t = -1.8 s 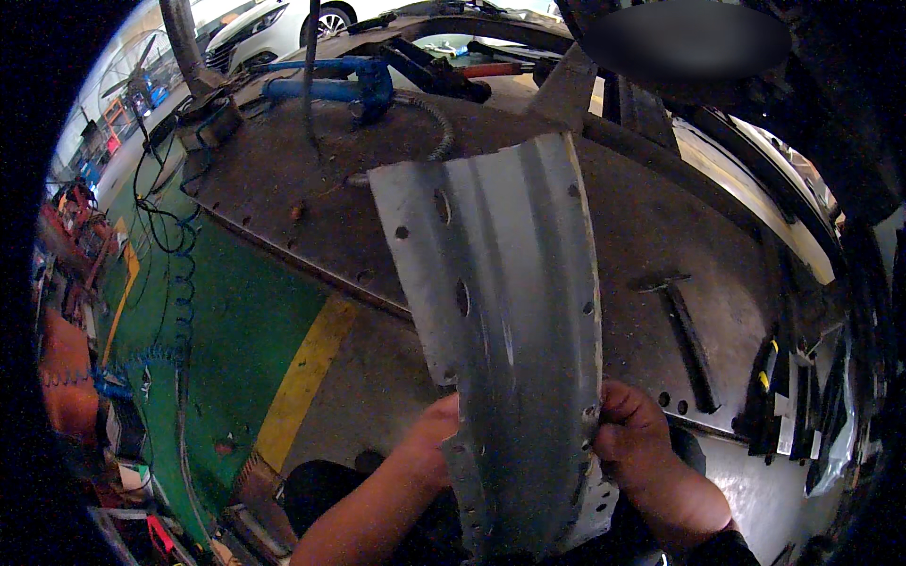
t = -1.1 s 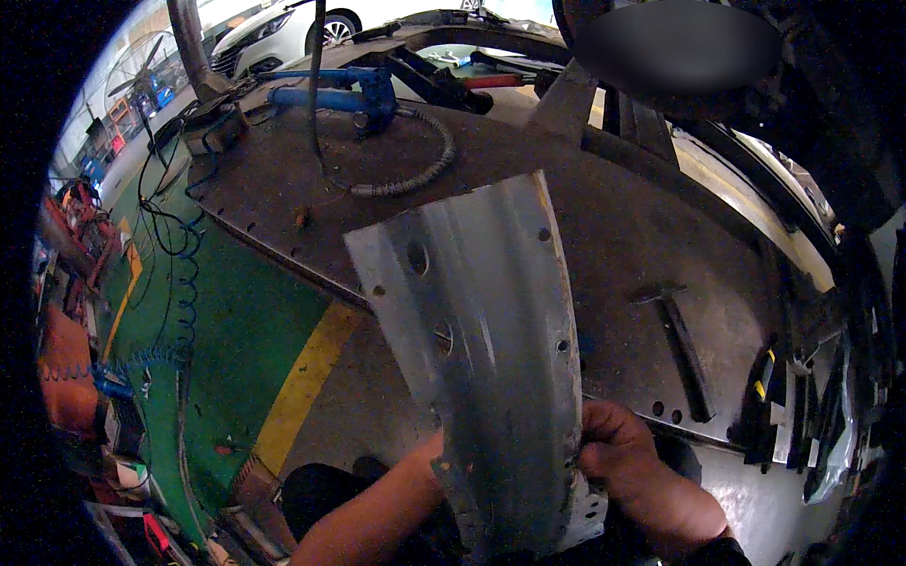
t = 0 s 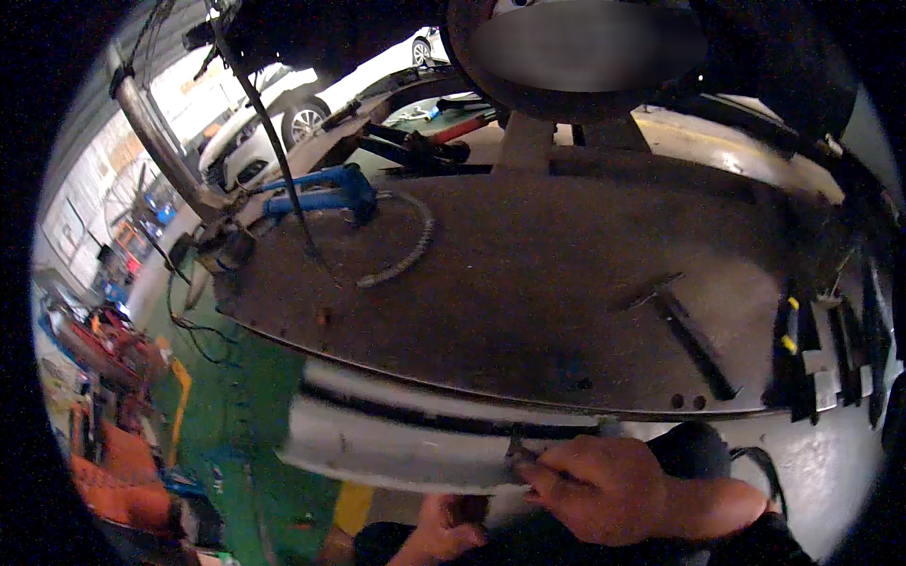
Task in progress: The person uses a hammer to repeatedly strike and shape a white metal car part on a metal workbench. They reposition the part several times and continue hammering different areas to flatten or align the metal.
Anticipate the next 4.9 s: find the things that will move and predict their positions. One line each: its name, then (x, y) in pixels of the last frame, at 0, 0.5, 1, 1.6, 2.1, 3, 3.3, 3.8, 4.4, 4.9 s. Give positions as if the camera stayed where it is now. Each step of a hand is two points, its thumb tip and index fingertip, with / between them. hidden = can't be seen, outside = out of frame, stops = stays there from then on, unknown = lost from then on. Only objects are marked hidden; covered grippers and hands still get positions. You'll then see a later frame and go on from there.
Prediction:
white sheet-metal car panel: (453, 441) (464, 452) (447, 438) (461, 441) (459, 436) (465, 455) (473, 468) (486, 473) (490, 474) (493, 464)
left hand: (478, 511)/(480, 450) (421, 481)/(426, 449) (416, 485)/(413, 449) (358, 472)/(373, 425) (356, 467)/(368, 421) (499, 514)/(499, 465) (505, 520)/(500, 464) (517, 520)/(505, 466) (522, 523)/(515, 472) (514, 505)/(504, 451)
right hand: (533, 500)/(535, 478) (533, 540)/(515, 518) (569, 465)/(565, 448) (676, 347)/(667, 341) (670, 350)/(660, 340) (499, 509)/(521, 453) (503, 508)/(526, 456) (522, 506)/(534, 461) (524, 512)/(540, 475) (524, 493)/(528, 461)

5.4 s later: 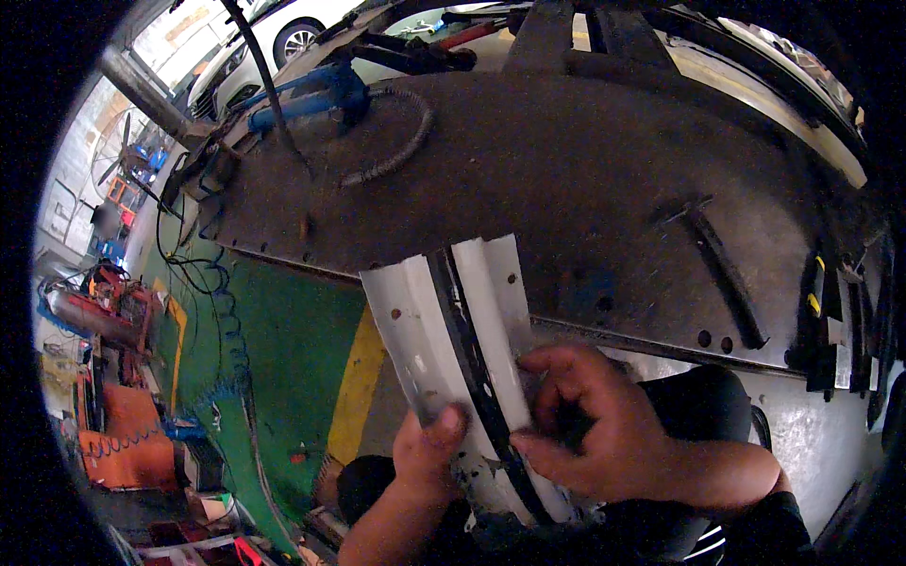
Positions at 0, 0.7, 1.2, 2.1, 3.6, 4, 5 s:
white sheet-metal car panel: (474, 389) (443, 383) (483, 379) (463, 357) (535, 309) (518, 303) (529, 293)
dark body hammer: (722, 265) (722, 265) (722, 265) (722, 265) (743, 283) (652, 302) (634, 336)
small dark blue metal block: (587, 293) (587, 293) (587, 293) (596, 295) (640, 243) stops
left hand: (453, 414)/(486, 360) (418, 397)/(453, 360) (498, 403)/(494, 360) (399, 344)/(412, 315) (504, 318)/(522, 321) (509, 312)/(530, 315) (523, 314)/(543, 322)
right hand: (523, 448)/(533, 362) (512, 461)/(516, 382) (571, 377)/(578, 333) (601, 333)/(596, 268) (744, 334)/(734, 309) (650, 383)/(656, 341) (657, 394)/(654, 341)

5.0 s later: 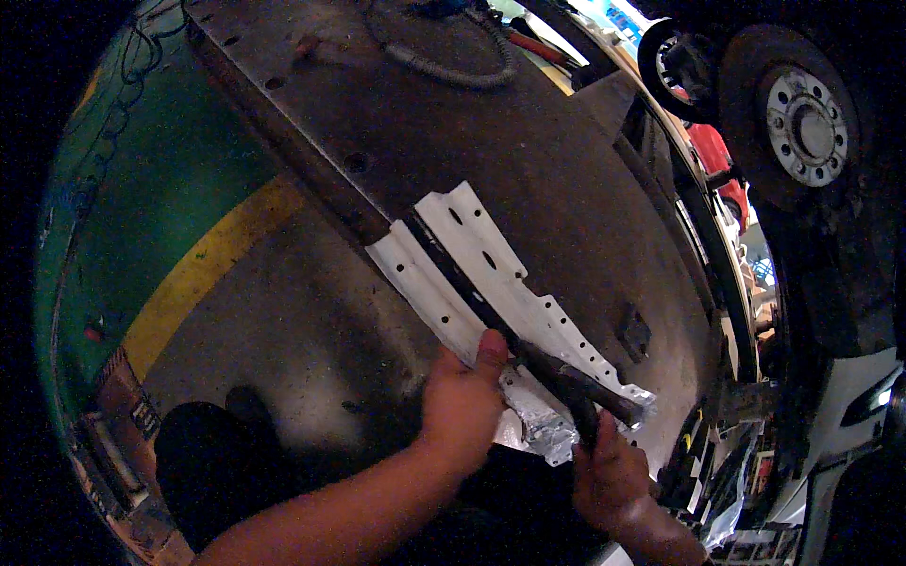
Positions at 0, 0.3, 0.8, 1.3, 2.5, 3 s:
dark body hammer: (582, 406) (615, 428) (580, 401) (609, 435) (608, 420) (596, 423)
right hand: (581, 466)/(605, 419) (586, 465)/(596, 443) (578, 454)/(586, 430) (586, 471)/(594, 431) (596, 470)/(606, 439) (596, 470)/(602, 436)

